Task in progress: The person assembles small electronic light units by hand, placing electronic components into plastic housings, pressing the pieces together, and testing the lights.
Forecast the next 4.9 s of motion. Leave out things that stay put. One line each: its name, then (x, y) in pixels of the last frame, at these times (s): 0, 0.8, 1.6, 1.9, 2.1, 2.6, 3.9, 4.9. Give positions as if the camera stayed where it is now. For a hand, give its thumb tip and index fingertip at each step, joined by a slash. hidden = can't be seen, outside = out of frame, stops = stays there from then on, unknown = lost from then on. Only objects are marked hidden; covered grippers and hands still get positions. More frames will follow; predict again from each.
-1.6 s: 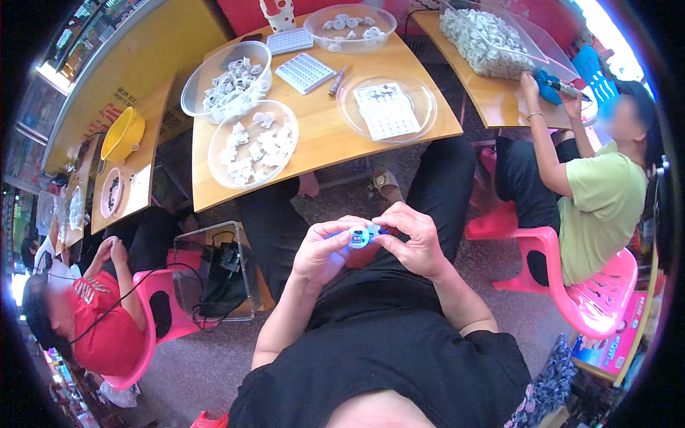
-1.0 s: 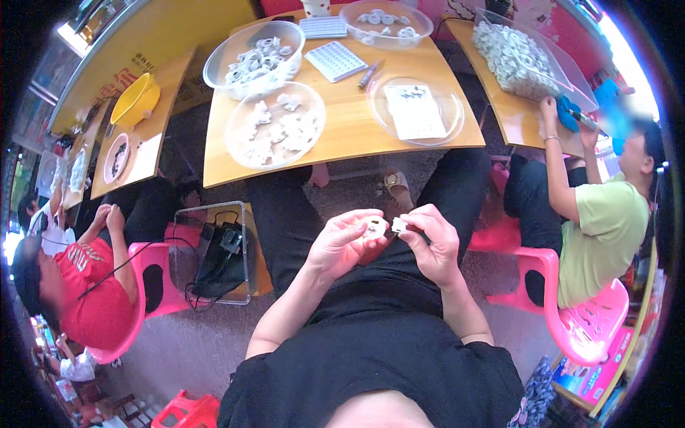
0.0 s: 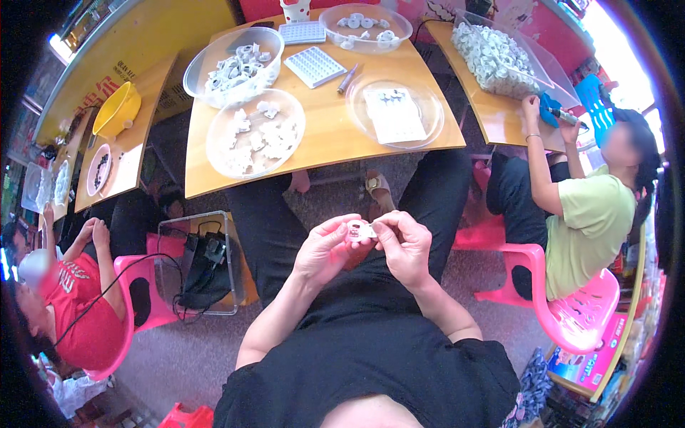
round white plastic light housing: (356, 230) (357, 231) (354, 229) (354, 229) (352, 227) (353, 228) (350, 230) (515, 205)
left hand: (342, 222)/(358, 215) (344, 224)/(357, 215) (346, 227)/(357, 217) (349, 227)/(359, 217) (352, 229)/(359, 216) (348, 224)/(357, 213) (353, 234)/(355, 216) (344, 226)/(345, 218)
right hand: (376, 224)/(375, 227) (364, 226)/(365, 226) (362, 223)/(364, 224) (359, 222)/(361, 225) (358, 221)/(360, 224) (366, 232)/(367, 220) (359, 228)/(358, 226) (520, 210)/(526, 204)

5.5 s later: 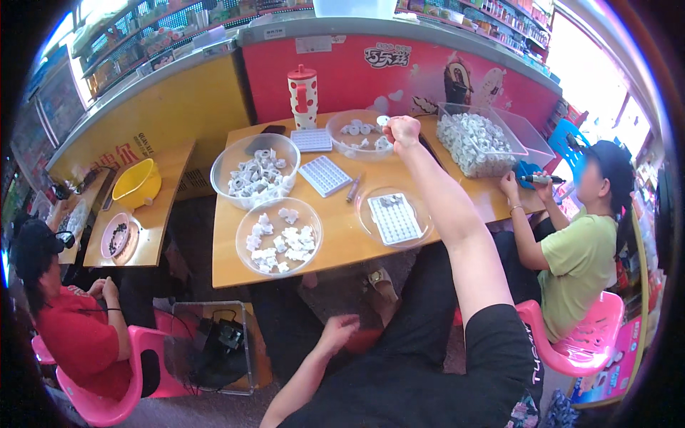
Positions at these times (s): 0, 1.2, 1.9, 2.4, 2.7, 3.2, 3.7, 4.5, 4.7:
left hand: (357, 324)/(358, 316) (372, 333)/(374, 329) (364, 334)/(355, 334) (364, 345)/(353, 342) (365, 342)/(357, 340) (373, 341)/(363, 339) (374, 343)/(368, 341) (377, 345)/(370, 345) (380, 348)/(374, 349)

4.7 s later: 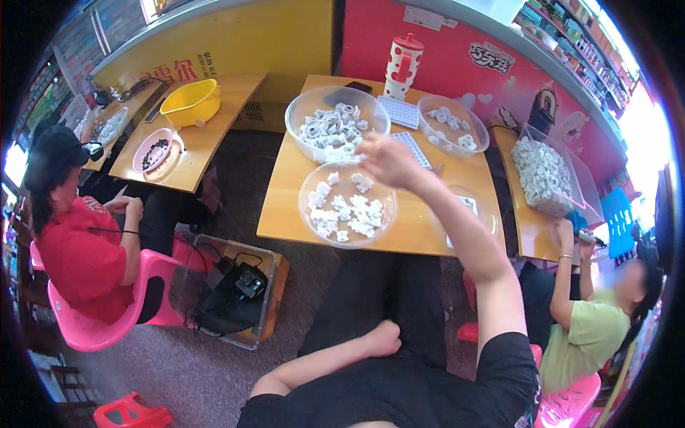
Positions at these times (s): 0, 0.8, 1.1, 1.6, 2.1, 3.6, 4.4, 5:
round white plastic light housing: hidden (342, 111) (361, 137) (401, 199) (405, 222) (391, 282) (397, 290) (403, 301)
left hand: (397, 340)/(391, 339) (411, 329)/(412, 326) (409, 323)/(408, 322) (406, 318)/(404, 317) (406, 318)/(404, 317) (379, 279)/(393, 270) (385, 285)/(399, 281) (396, 293)/(407, 290)
right hand: (365, 164)/(358, 154) (356, 128)/(346, 126) (377, 147)/(374, 140) (401, 201)/(401, 193) (405, 231)/(408, 212) (462, 208)/(462, 204) (463, 226)/(464, 225) (414, 305)/(412, 301)

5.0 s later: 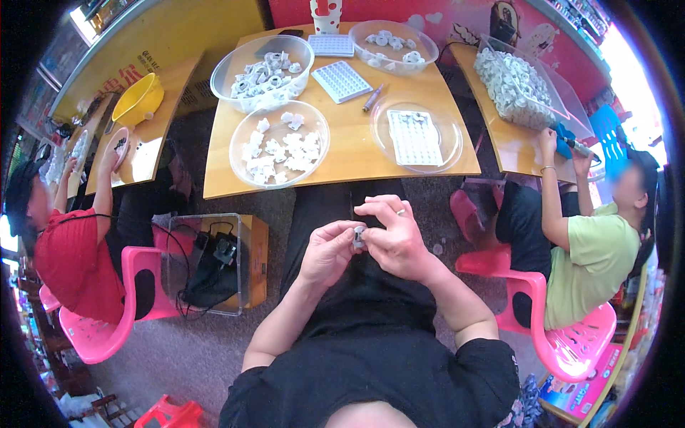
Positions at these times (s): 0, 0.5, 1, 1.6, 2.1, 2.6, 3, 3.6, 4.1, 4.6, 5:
right hand: (372, 240)/(367, 235) (429, 143)/(429, 136) (422, 140)/(415, 133) (419, 138)/(417, 133) (403, 169)/(403, 163) (363, 236)/(363, 234) (359, 240)/(362, 238) (358, 236)/(365, 233) (341, 173)/(341, 167) (295, 151)/(295, 151) (294, 146)/(292, 148)

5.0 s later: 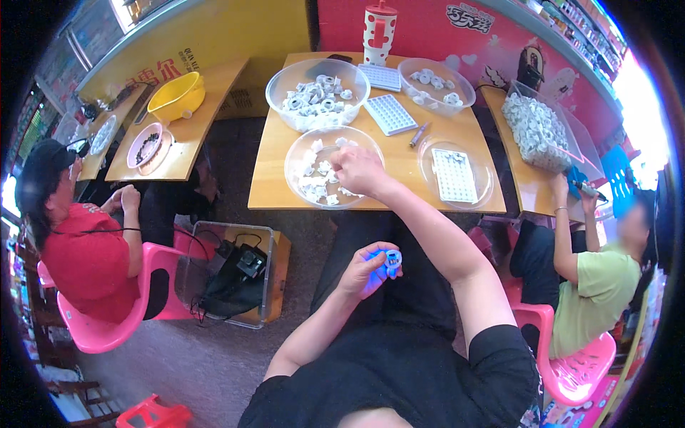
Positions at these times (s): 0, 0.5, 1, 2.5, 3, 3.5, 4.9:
small white plastic cover: hidden (414, 239) (394, 261) hidden hidden hidden hidden
right hand: (343, 170)/(340, 171) (420, 243)/(423, 240) (401, 270)/(399, 265) (392, 270)/(395, 254) (396, 267)/(399, 248) (392, 258)/(395, 247) (396, 255)/(400, 248)

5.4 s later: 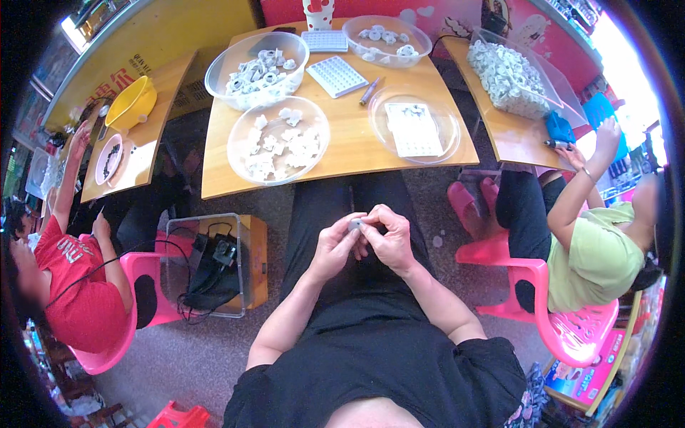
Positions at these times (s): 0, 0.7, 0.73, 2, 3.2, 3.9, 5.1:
round white plastic light housing: (355, 226) (401, 52) (405, 49) hidden hidden hidden hidden
left hand: (358, 229)/(367, 216) (375, 246)/(382, 228) (376, 247)/(383, 229) (341, 224)/(364, 213) (339, 228)/(355, 216) (343, 232)/(350, 214) (346, 236)/(356, 221)
right hand: (364, 225)/(365, 225) (410, 53)/(409, 50) (409, 49)/(408, 46) (368, 224)/(351, 211) (409, 112)/(408, 108) (366, 235)/(363, 228) (421, 116)/(413, 110)

